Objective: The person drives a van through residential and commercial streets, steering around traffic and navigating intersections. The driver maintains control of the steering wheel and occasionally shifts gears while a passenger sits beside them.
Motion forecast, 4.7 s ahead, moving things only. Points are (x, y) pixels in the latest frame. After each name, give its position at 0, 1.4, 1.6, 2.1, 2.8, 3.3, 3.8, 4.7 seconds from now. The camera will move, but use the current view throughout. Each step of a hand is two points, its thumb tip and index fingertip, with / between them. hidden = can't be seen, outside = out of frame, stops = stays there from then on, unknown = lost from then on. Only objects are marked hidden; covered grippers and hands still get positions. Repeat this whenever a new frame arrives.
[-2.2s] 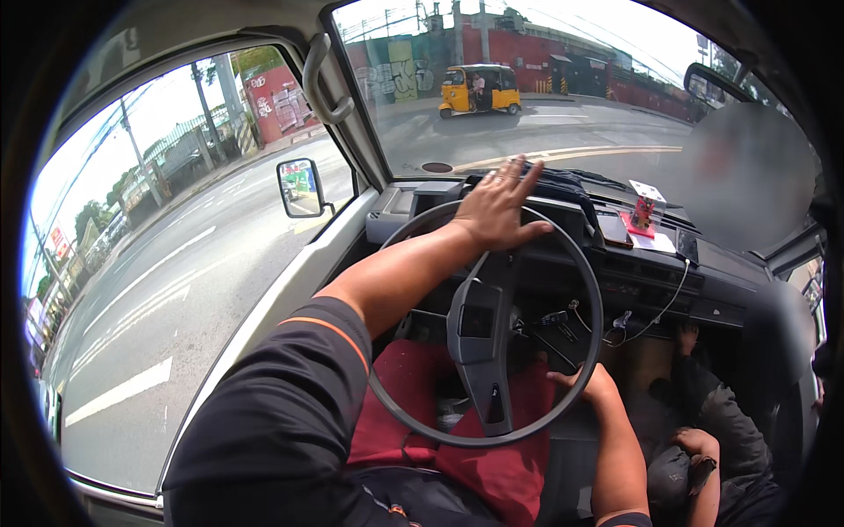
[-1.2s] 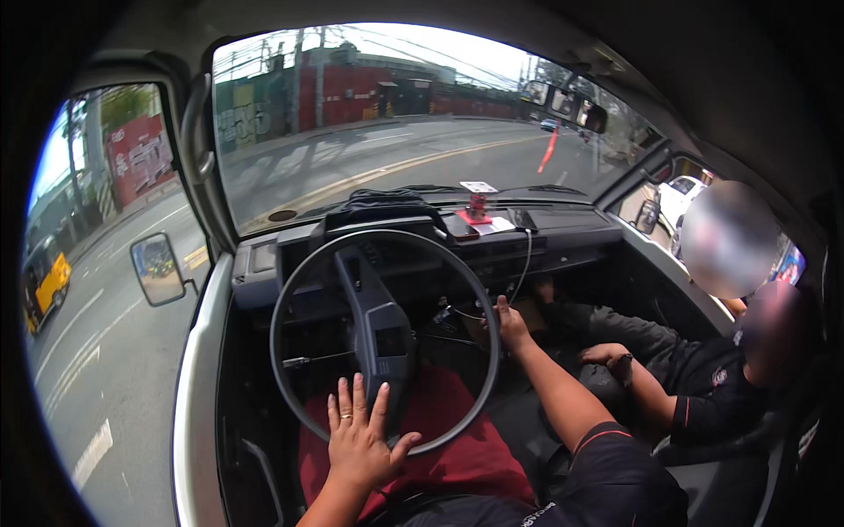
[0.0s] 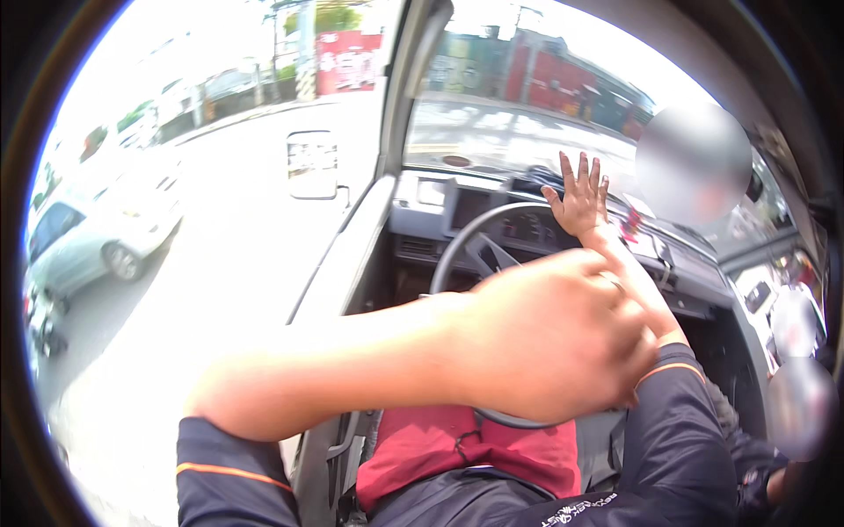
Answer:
gray steering wheel: (525, 314) (578, 346) (576, 347) (574, 341) (618, 393) (661, 403) (691, 424) (637, 371)
left hand: (607, 382)/(612, 338) (342, 315)/(337, 264) (371, 321)/(354, 270) (382, 315)/(357, 272) (299, 405)/(297, 329) (311, 414)/(299, 330) (389, 413)/(337, 344) (422, 467)/(338, 383)
right hand: (531, 199)/(551, 156) (429, 245)/(446, 206) (504, 205)/(517, 204) (464, 234)/(494, 241) (649, 255)/(643, 247) (682, 454)/(702, 378) outside/(465, 486) (643, 211)/(631, 233)

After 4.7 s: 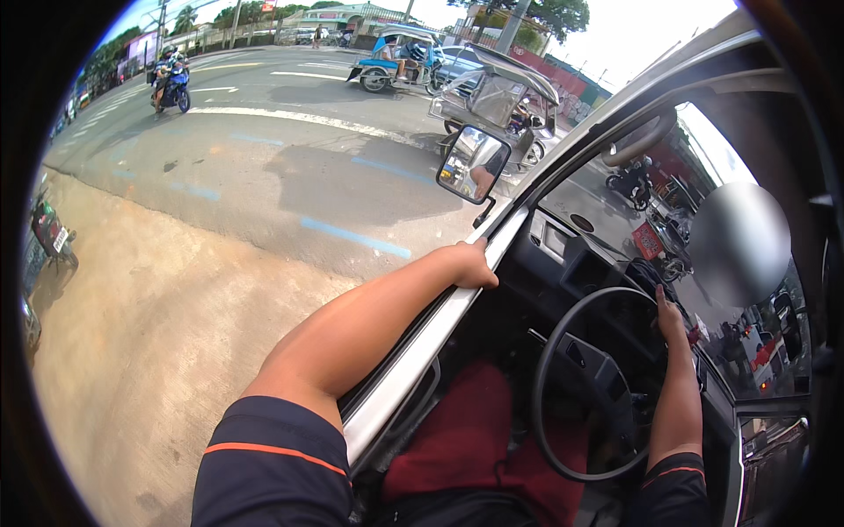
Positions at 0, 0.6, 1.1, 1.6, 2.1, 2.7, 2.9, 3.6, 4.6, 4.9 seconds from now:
gray steering wheel: (603, 382) (628, 396) (622, 390) (615, 380) (606, 374) (634, 384) (632, 383) (575, 351) (619, 370) (622, 378)
left hand: (490, 287)/(477, 244) (444, 254)/(458, 224) (428, 236)/(441, 209) (477, 282)/(471, 235) (492, 283)/(479, 239) (471, 267)/(478, 234) (460, 256)/(468, 227) (453, 247)/(464, 218) (505, 286)/(493, 241) (496, 293)/(485, 247)
right hand: (658, 286)/(651, 303) (660, 396)/(645, 404) (660, 387)/(642, 394) (676, 369)/(658, 388) (672, 314)/(666, 329) (592, 446)/(618, 406) (660, 360)/(680, 337) (512, 325)/(519, 326) (586, 267)/(591, 273) (677, 304)/(662, 323)

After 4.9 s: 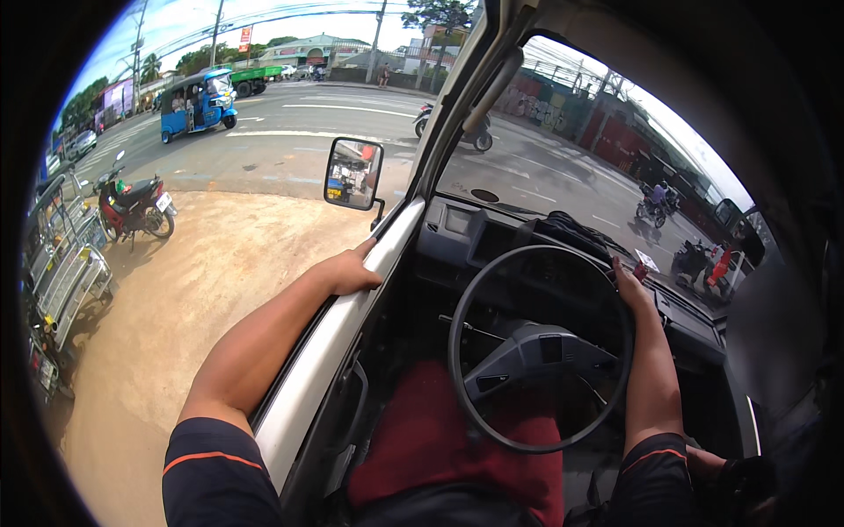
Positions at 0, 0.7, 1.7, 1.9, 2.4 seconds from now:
gray steering wheel: (545, 349) (534, 340) (528, 337) stops
left hand: (378, 284)/(369, 240) (343, 270)/(349, 230) (403, 304)/(391, 296) (387, 305)/(381, 296) (374, 299)/(372, 287)
right hand: (613, 254)/(604, 279) (595, 367)/(610, 367) (538, 349)/(550, 348) (539, 343)/(552, 341) (540, 341)/(554, 336)

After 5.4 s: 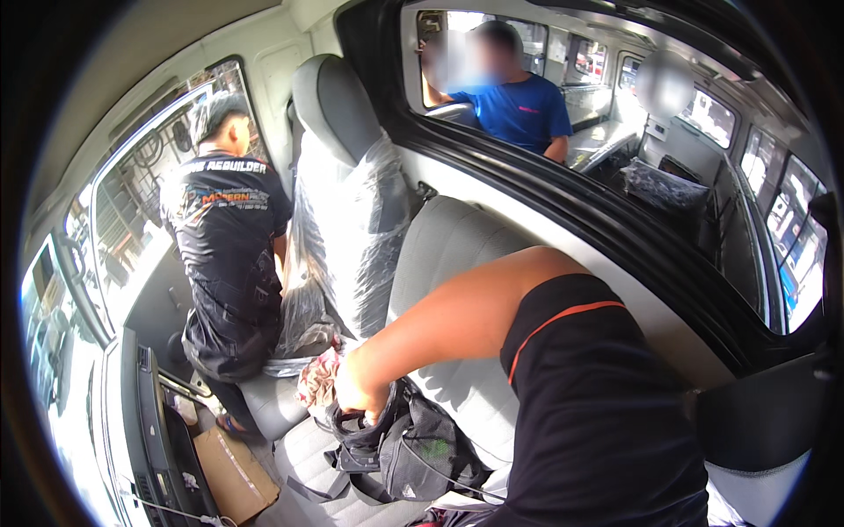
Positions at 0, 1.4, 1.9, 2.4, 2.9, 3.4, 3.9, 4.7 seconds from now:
right hand: (378, 427)/(363, 405) (405, 389)/(386, 373) (411, 390)/(394, 374) (403, 391)/(385, 375) (392, 392)/(377, 375) (402, 388)/(383, 373) (333, 487)/(318, 480) outside

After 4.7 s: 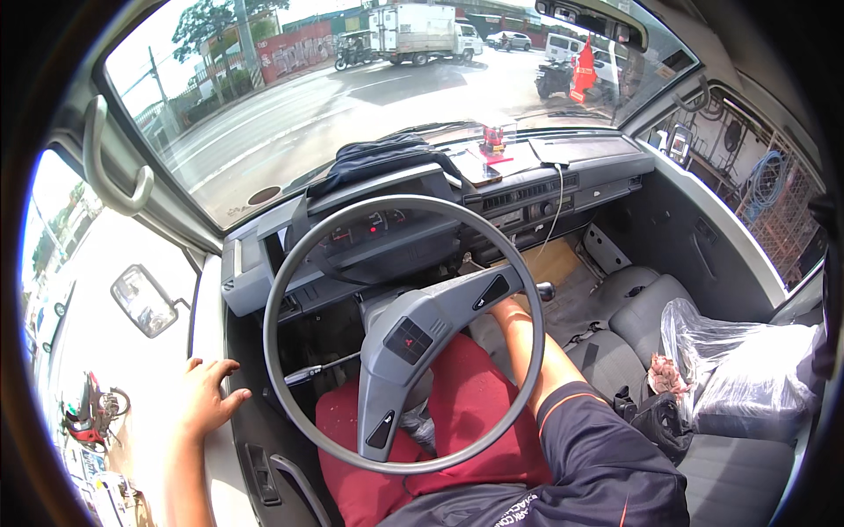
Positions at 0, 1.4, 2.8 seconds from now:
smartphone in orange case: (475, 167) (475, 167) (581, 264)
right hand: (461, 296)/(465, 271) (490, 174)/(508, 170) (631, 274)/(562, 250)

